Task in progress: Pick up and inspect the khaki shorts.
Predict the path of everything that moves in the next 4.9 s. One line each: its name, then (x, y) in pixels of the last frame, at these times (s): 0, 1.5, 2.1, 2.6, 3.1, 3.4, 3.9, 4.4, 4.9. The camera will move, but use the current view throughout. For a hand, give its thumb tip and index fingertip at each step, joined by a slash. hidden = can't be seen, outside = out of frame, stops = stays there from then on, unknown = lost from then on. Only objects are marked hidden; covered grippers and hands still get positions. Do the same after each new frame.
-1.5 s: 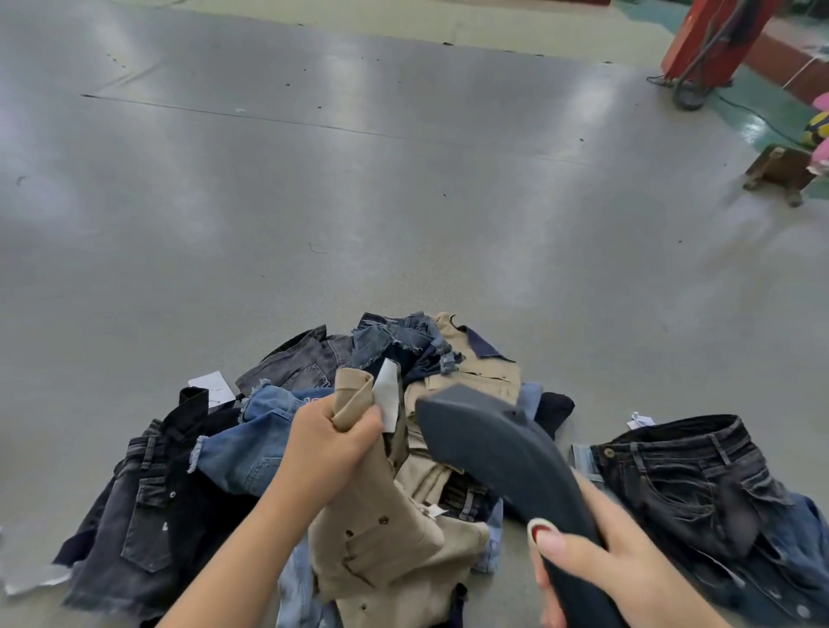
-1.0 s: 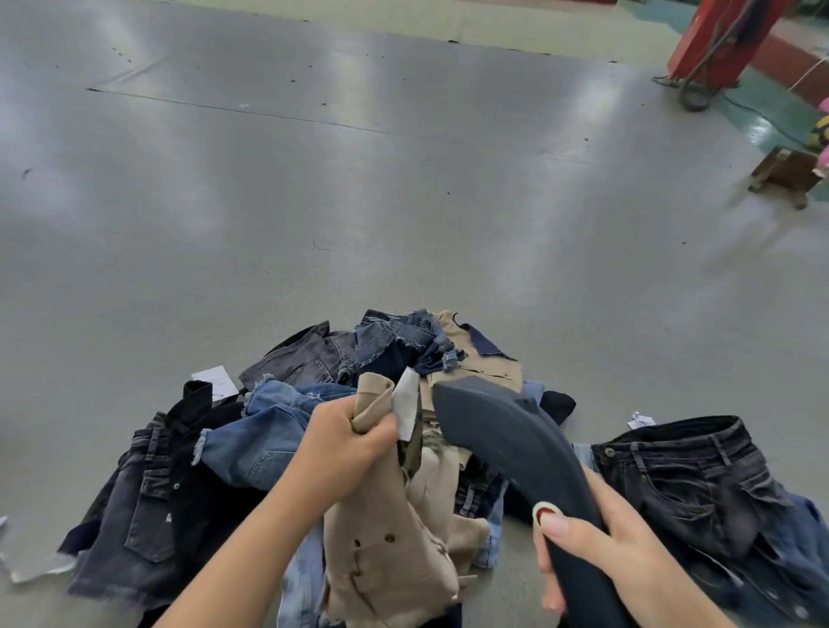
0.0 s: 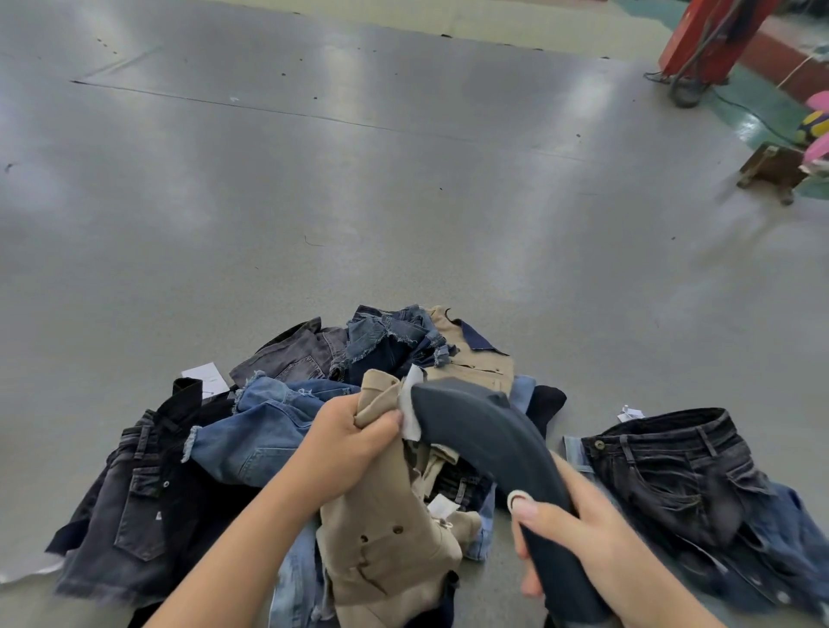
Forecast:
khaki shorts: (380, 499) (377, 497) (387, 507) (371, 506) (377, 511) (371, 506) (376, 495) (404, 478) (384, 485)
dark handheld nozzle with hose: (516, 456) (539, 449) (557, 428) (525, 456) (533, 441) (520, 463) (556, 421) (527, 448) (522, 452)
left hand: (401, 410)/(377, 438) (397, 415)/(373, 439) (407, 415)/(373, 440) (399, 412)/(371, 437) (408, 430)/(373, 448) (405, 431)/(381, 441) (413, 431)/(387, 445) (386, 376)/(394, 393) (404, 394)/(386, 419)
right hand: (509, 507)/(494, 449) (546, 498)/(520, 452) (546, 470)/(534, 441) (519, 487)/(505, 452) (511, 465)/(508, 438) (527, 515)/(504, 458) (539, 465)/(525, 436) (544, 515)/(515, 431) (527, 508)/(509, 444)

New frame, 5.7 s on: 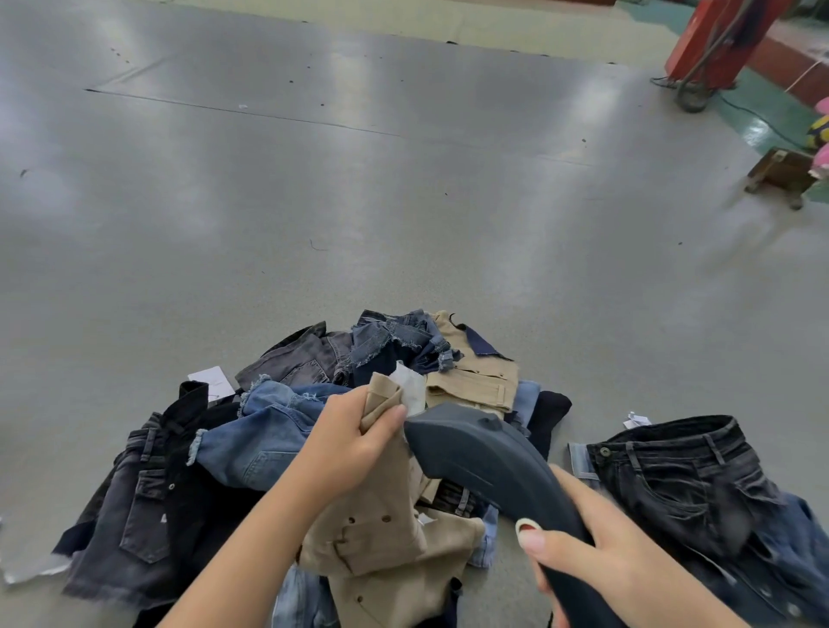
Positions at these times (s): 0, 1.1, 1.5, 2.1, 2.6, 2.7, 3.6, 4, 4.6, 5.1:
khaki shorts: (372, 499) (410, 494) (391, 387) (406, 410) (388, 391) (390, 382) (427, 434) (443, 439) (394, 397) (386, 442)
dark handheld nozzle with hose: (512, 477) (490, 478) (606, 406) (522, 431) (545, 400) (550, 401) (519, 417) (562, 377) (553, 393) (480, 441)
left hand: (404, 406)/(382, 431) (402, 391)/(413, 394) (374, 284)/(393, 274) (363, 418)/(331, 430) (339, 343)/(325, 301) (376, 335)/(387, 283) (407, 396)/(412, 410) (430, 375)/(455, 400) (309, 346)/(376, 342) (341, 366)/(399, 367)
right hand: (527, 533)/(504, 467) (486, 543)/(478, 470) (580, 454)/(574, 418) (492, 455)/(500, 444) (515, 425)/(524, 414) (521, 433)/(528, 418) (489, 441)/(501, 426) (539, 405)/(521, 412) (530, 440)/(528, 401) (468, 482)/(464, 428)

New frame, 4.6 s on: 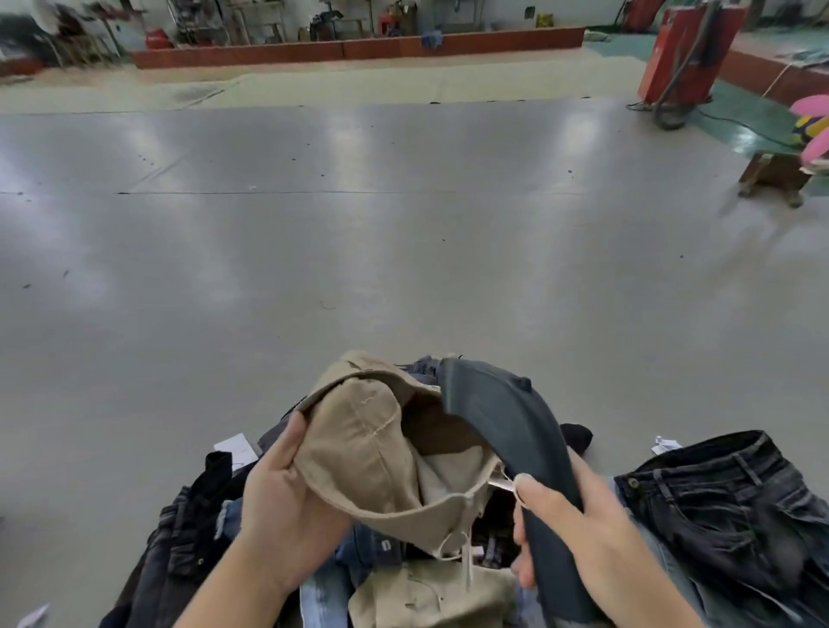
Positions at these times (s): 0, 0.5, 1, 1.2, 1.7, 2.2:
khaki shorts: (389, 453) (389, 498) (401, 461) (425, 481) (408, 504) (391, 491)
dark handheld nozzle with hose: (525, 438) (467, 490) (596, 424) (544, 432) (480, 433) (455, 442)
left hand: (307, 414)/(368, 403) (340, 428)/(394, 422) (290, 403)/(364, 393) (390, 481)/(420, 450) (376, 472)/(426, 457) (340, 451)/(380, 422)
right hand: (505, 486)/(505, 446) (457, 532)/(453, 478) (563, 446)/(562, 451) (519, 468)/(514, 454) (465, 495)/(457, 444) (437, 499)/(440, 435)

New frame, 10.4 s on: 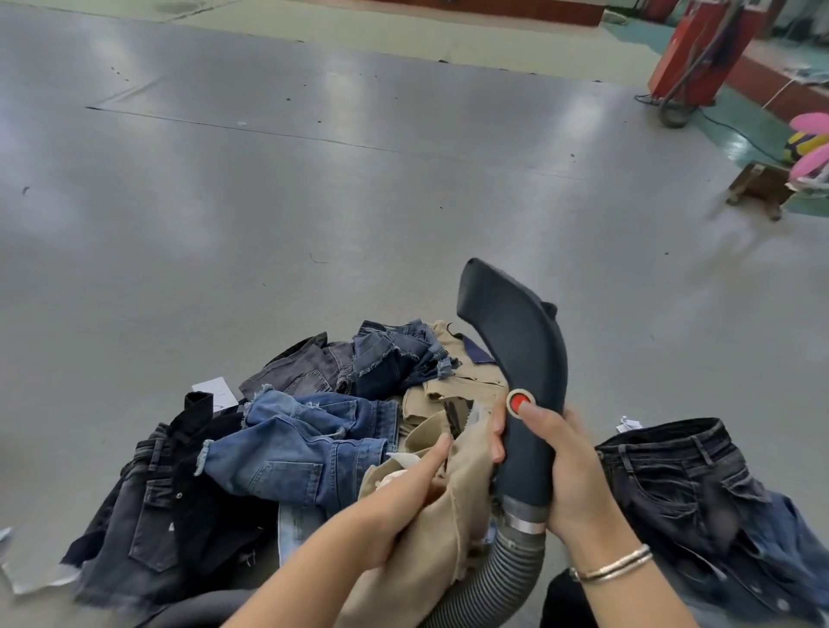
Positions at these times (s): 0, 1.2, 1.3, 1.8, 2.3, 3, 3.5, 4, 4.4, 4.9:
khaki shorts: (427, 524) (363, 406) (370, 400) (408, 464) (402, 450) (406, 465) (409, 481) (438, 499) (391, 426) (401, 466)
dark handheld nozzle with hose: (530, 363) (480, 445) (471, 461) (499, 430) (493, 449) (510, 468) (502, 471) (548, 415) (535, 428) (491, 463)
left hand: (455, 436)/(479, 483) (378, 375)/(389, 370) (387, 379)/(411, 375) (408, 401)/(435, 404) (398, 406)/(432, 399) (403, 437)/(411, 446) (404, 443)/(407, 458) (363, 416)/(425, 429) (410, 431)/(430, 414) (414, 445)/(444, 405)
right hand: (504, 408)/(498, 414) (476, 521)/(469, 449) (465, 533)/(458, 454) (479, 471)/(474, 447) (480, 496)/(469, 481) (508, 514)/(495, 460) (502, 522)/(479, 464) (523, 446)/(527, 434) (516, 474)/(519, 439) (485, 517)/(476, 471)

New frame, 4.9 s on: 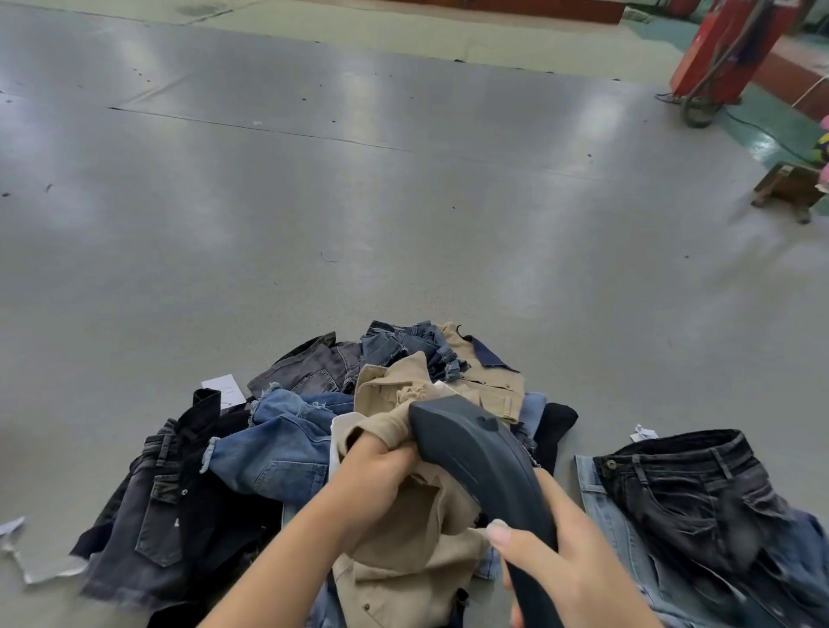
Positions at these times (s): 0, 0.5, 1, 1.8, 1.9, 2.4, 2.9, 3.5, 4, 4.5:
khaki shorts: (404, 473) (424, 507) (409, 461) (436, 502) (441, 496) (450, 497) (431, 462) (381, 424) (398, 433) (389, 433)
dark handheld nozzle with hose: (496, 475) (548, 430) (524, 477) (545, 436) (538, 439) (570, 409) (537, 413) (490, 474) (503, 441) (493, 467)
left hand: (418, 452)/(450, 411) (388, 440)/(434, 458) (397, 440)/(433, 427) (422, 456)/(452, 484) (443, 479)/(463, 486) (448, 517)/(479, 495) (425, 446)/(456, 421) (423, 462)/(426, 453) (423, 467)/(421, 452) (425, 465)/(426, 462)
right hand: (488, 533)/(481, 482) (525, 466)/(529, 449) (506, 534)/(495, 491) (514, 453)/(519, 448) (508, 455)/(513, 450) (540, 421)/(543, 415) (508, 438)/(514, 433) (483, 545)/(477, 485) (479, 471)/(482, 455) (479, 505)/(475, 476)

